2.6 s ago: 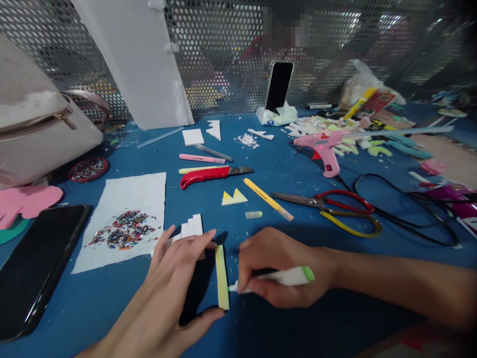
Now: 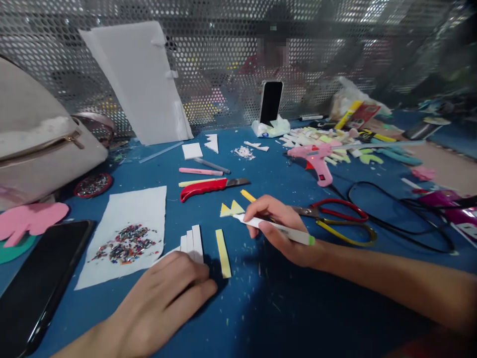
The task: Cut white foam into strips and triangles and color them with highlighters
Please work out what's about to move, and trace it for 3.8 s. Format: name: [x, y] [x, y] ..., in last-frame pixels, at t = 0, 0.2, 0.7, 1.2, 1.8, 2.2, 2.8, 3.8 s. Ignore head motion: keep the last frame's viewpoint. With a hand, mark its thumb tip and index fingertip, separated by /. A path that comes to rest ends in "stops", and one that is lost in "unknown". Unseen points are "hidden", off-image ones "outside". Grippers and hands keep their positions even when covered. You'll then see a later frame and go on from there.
white highlighter with green end: [276, 229] [275, 230] [272, 230] [270, 229] [269, 231] [268, 232] [242, 249] [256, 262]
white foam strip: [198, 244] [198, 244] [198, 244] [198, 244] [198, 244] [198, 244] [198, 253] [215, 283]
translucent highlighter cap: hidden [206, 256] [194, 239] [182, 223] [182, 220] [193, 209] stops
left hand: [190, 285]/[218, 290] [190, 267]/[214, 269] [173, 225]/[190, 226] [175, 226]/[185, 222] [176, 227]/[186, 220] [194, 279]/[194, 276] [203, 267]/[198, 228] [199, 329]/[217, 324]
right hand: [259, 222]/[247, 222] [260, 226]/[246, 225] [254, 225]/[245, 225] [251, 225]/[243, 225] [248, 230]/[243, 241] [248, 231]/[243, 242] [228, 291]/[219, 243] [239, 296]/[232, 269]

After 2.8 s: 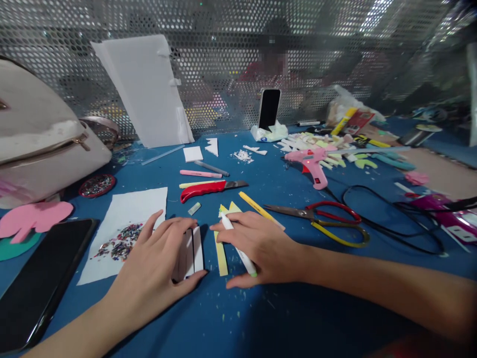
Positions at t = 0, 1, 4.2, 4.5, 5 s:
white highlighter with green end: [239, 248] [252, 260] [259, 249] [261, 235] [256, 236]
yellow-colored foam strip: [221, 253] [228, 246] [227, 246] [227, 246] [218, 235]
white foam strip: [198, 250] [214, 280] [220, 283] stops
left hand: [202, 265]/[198, 227] [197, 320]/[214, 319] [215, 352]/[229, 336] [208, 344]/[226, 336] [205, 349]/[227, 336]
right hand: [226, 287]/[218, 242] [235, 291]/[229, 266] [252, 249]/[229, 234] [253, 235]/[234, 233] [243, 236]/[234, 245]

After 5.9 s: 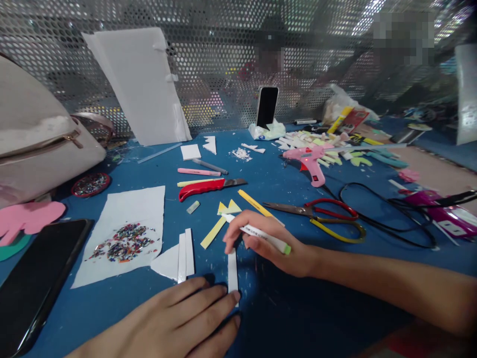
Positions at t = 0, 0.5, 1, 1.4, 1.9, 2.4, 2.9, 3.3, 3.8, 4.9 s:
white highlighter with green end: [259, 236] [272, 235] [273, 234] [270, 241] [274, 239] [271, 250] [266, 249] [265, 244] stops
white foam strip: [233, 275] [233, 275] [233, 272] [228, 275] [225, 276] [225, 267] stops
left hand: [224, 352]/[240, 325] [220, 333]/[238, 297] [226, 320]/[237, 295] [229, 336]/[234, 295] [223, 331]/[219, 304] [219, 310]/[230, 284] stops
right hand: [246, 241]/[228, 240] [247, 226]/[260, 251] [239, 234]/[239, 247] [235, 241]/[234, 245] [248, 231]/[238, 243] [239, 250]/[254, 254] [237, 249]/[251, 253] [235, 249]/[250, 251] [234, 250]/[250, 253] [233, 248]/[251, 255]

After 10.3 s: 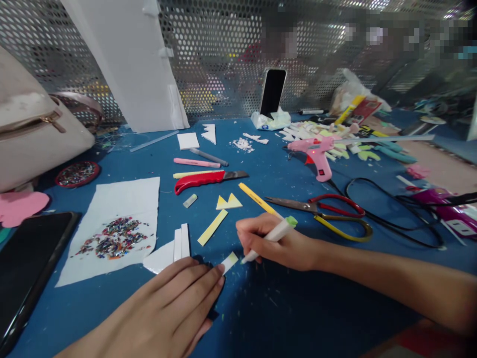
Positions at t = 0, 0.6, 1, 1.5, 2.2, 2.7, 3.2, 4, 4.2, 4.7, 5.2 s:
right hand: [237, 239]/[253, 254] [237, 238]/[252, 255] [237, 238]/[253, 254] [235, 240]/[251, 251] [235, 245]/[249, 254] [235, 251]/[249, 258] [234, 254]/[249, 259] [233, 256]/[244, 255] [234, 254]/[245, 255] [235, 261]/[245, 258] [235, 265]/[249, 263]

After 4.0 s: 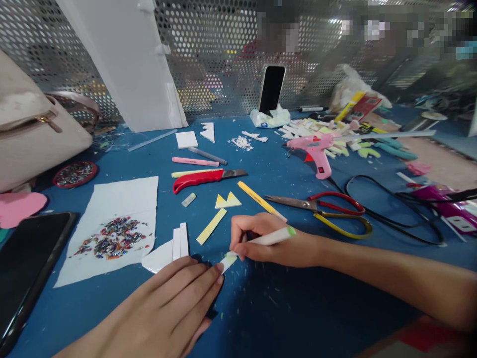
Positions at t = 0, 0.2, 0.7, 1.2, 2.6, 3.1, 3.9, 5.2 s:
white highlighter with green end: [264, 241] [265, 240] [264, 243] [265, 247] [265, 237] [265, 237] [266, 225] [261, 247]
left hand: [216, 322]/[227, 286] [216, 321]/[227, 286] [217, 318]/[227, 286] [217, 319]/[227, 286] [214, 317]/[227, 284] [214, 320]/[225, 287] [195, 340]/[216, 320] [211, 319]/[224, 294]
right hand: [231, 255]/[243, 254] [231, 253]/[243, 254] [233, 260]/[243, 256] [233, 264]/[247, 262] [233, 251]/[245, 253] [235, 248]/[247, 253] [238, 232]/[238, 228] [238, 252]/[248, 257]

